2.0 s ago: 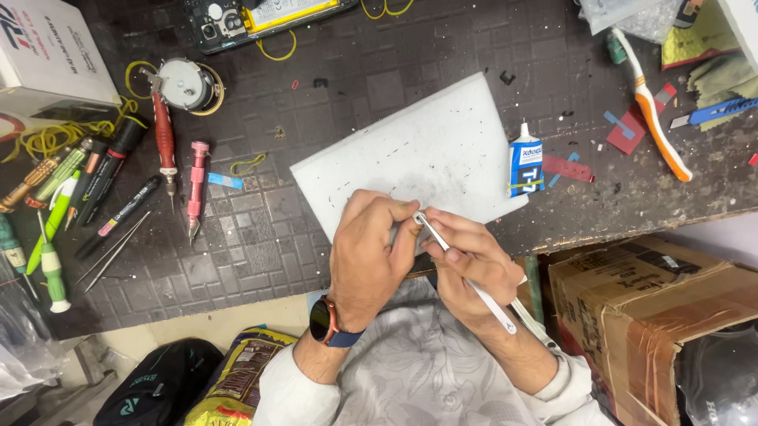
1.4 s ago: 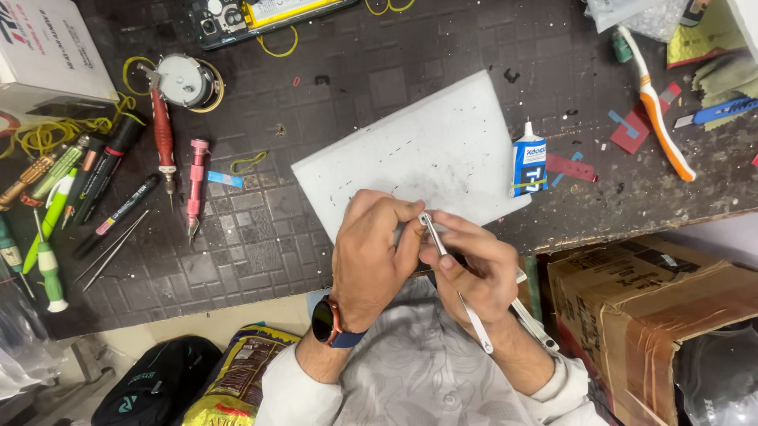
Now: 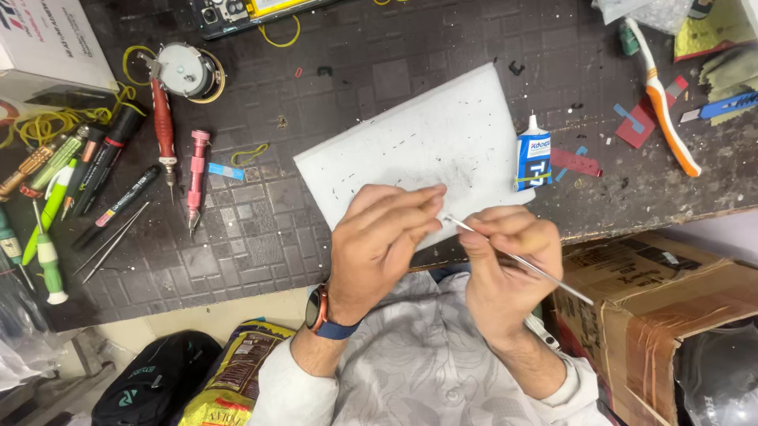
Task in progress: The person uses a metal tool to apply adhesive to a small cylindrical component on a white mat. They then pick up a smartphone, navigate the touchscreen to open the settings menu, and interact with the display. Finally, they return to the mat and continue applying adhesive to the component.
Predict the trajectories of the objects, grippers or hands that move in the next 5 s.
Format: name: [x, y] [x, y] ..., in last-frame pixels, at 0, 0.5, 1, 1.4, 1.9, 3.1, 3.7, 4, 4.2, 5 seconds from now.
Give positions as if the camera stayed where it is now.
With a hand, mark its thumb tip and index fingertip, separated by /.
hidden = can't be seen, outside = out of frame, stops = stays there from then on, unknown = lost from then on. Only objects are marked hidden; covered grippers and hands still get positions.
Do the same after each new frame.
metal tweezers: [519, 259] [505, 307] [548, 277] [526, 345] [525, 384] [614, 224] [616, 174] stops
small white cylindrical cap: [441, 217] [438, 223] [441, 246] [444, 267] [452, 284] [423, 229] [411, 210] [417, 205] stops
left hand: [436, 224]/[436, 208] [438, 236]/[434, 205] [430, 259]/[457, 245] [424, 283]/[424, 259] [431, 279]/[455, 264] [422, 237]/[423, 217] [424, 209]/[413, 196] [432, 203]/[411, 203] stops
right hand: [466, 231]/[501, 243] [441, 253]/[481, 273] [477, 253]/[510, 261] [461, 300]/[508, 311] [453, 315]/[499, 332] [566, 220]/[565, 194] [585, 206]/[610, 193] [565, 217]/[594, 207] [752, 189]/outside unknown

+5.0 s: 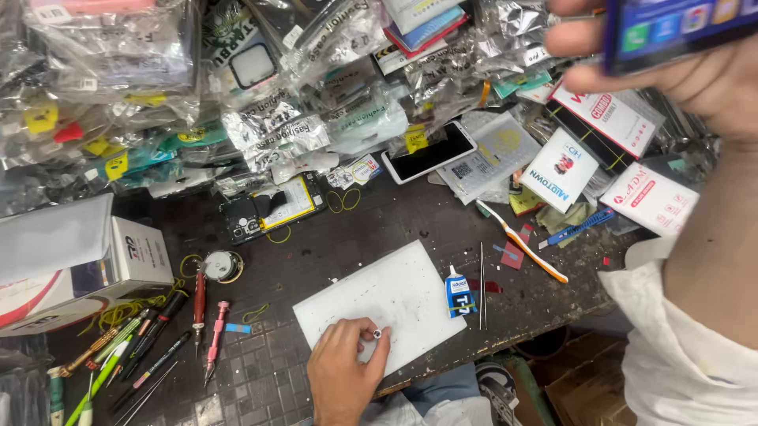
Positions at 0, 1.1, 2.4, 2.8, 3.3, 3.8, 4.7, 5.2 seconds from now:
blue smartphone with lit screen: hidden [465, 265] [473, 269] [473, 273] [488, 275] [487, 271] [484, 282] [486, 284]

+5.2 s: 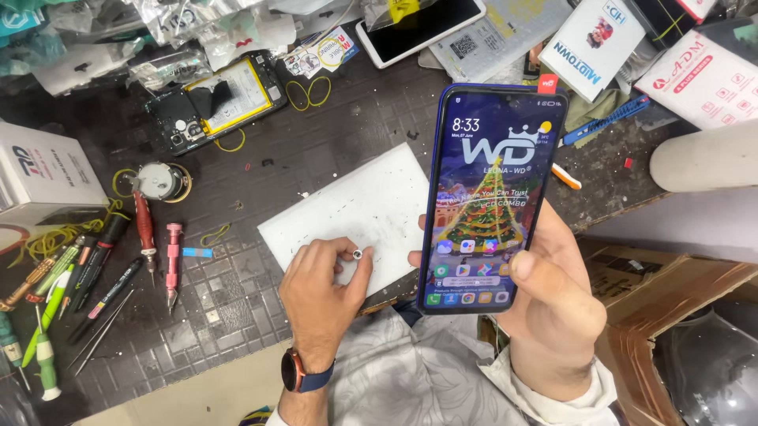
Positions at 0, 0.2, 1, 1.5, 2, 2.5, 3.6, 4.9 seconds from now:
right hand: [518, 254]/[470, 177] [523, 261]/[474, 181] [471, 244]/[476, 176] [471, 245]/[462, 176] [471, 244]/[460, 177] [463, 247]/[455, 175] [485, 239]/[462, 178] [468, 250]/[457, 176]

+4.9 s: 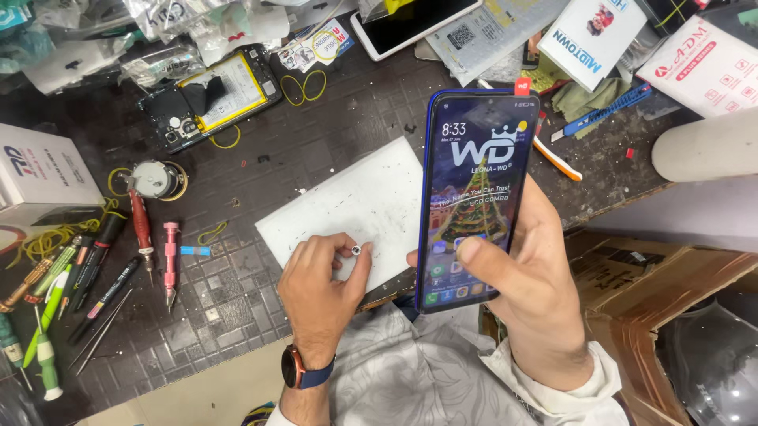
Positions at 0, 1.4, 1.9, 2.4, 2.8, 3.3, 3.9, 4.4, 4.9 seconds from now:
blue smartphone with lit screen: [475, 199] [473, 203] [473, 205] [470, 206] [470, 207] [466, 209] [459, 213] stops
left hand: [367, 246]/[350, 249] [367, 246]/[350, 249] [367, 246]/[350, 248] [368, 247]/[350, 249] [368, 246]/[350, 250] [366, 246]/[349, 249] [366, 248]/[350, 248] [366, 249]/[351, 248] [361, 248]/[353, 232]
right hand: [464, 242]/[452, 168] [473, 234]/[457, 163] [476, 238]/[458, 162] [454, 248]/[450, 163] [451, 250]/[449, 164] [470, 242]/[449, 169] [465, 237]/[452, 163] [469, 235]/[449, 172] [499, 247]/[449, 172]

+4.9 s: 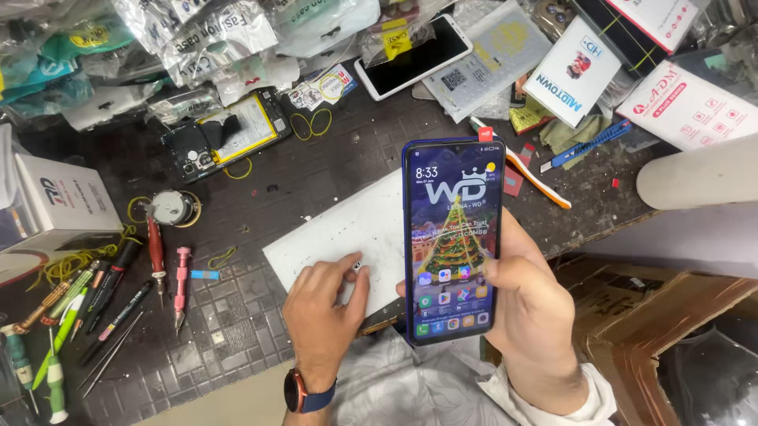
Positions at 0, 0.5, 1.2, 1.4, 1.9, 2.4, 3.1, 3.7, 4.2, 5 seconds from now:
blue smartphone with lit screen: [452, 240] [451, 234] [458, 217] [463, 214] [480, 207] [483, 207] [491, 211] [487, 215] [484, 215] [473, 227]
right hand: [492, 268]/[446, 199] [482, 304]/[450, 184] [511, 329]/[478, 161] [515, 324]/[484, 159] [525, 316]/[495, 157] [524, 318]/[502, 155] [520, 324]/[519, 160] [516, 324]/[515, 162] [503, 321]/[513, 164] [489, 292]/[499, 169]

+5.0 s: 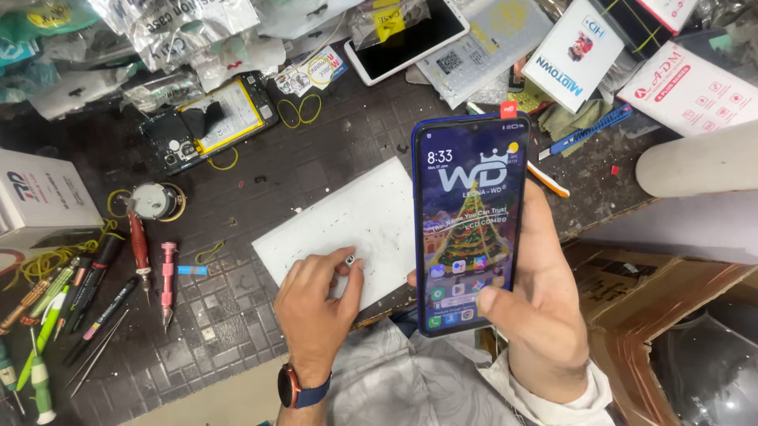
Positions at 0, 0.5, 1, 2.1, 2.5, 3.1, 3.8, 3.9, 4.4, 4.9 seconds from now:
blue smartphone with lit screen: [469, 225] [462, 228] [465, 229] [449, 221] [411, 210] [392, 204] [388, 213] [384, 212] [387, 205] [388, 206]
left hand: [357, 263]/[350, 251] [359, 263]/[351, 251] [359, 264]/[351, 252] [355, 265]/[350, 251] [354, 265]/[348, 249] [355, 267]/[336, 237] [315, 158]/[353, 175] [320, 153]/[350, 181] [331, 156]/[343, 193] [333, 156]/[341, 196]
right hand: [487, 295]/[496, 162] [493, 316]/[491, 166] [518, 320]/[488, 163] [499, 306]/[469, 161] [450, 269]/[434, 163] [420, 241]/[407, 169] [417, 250]/[404, 176] [415, 250]/[403, 175] stops

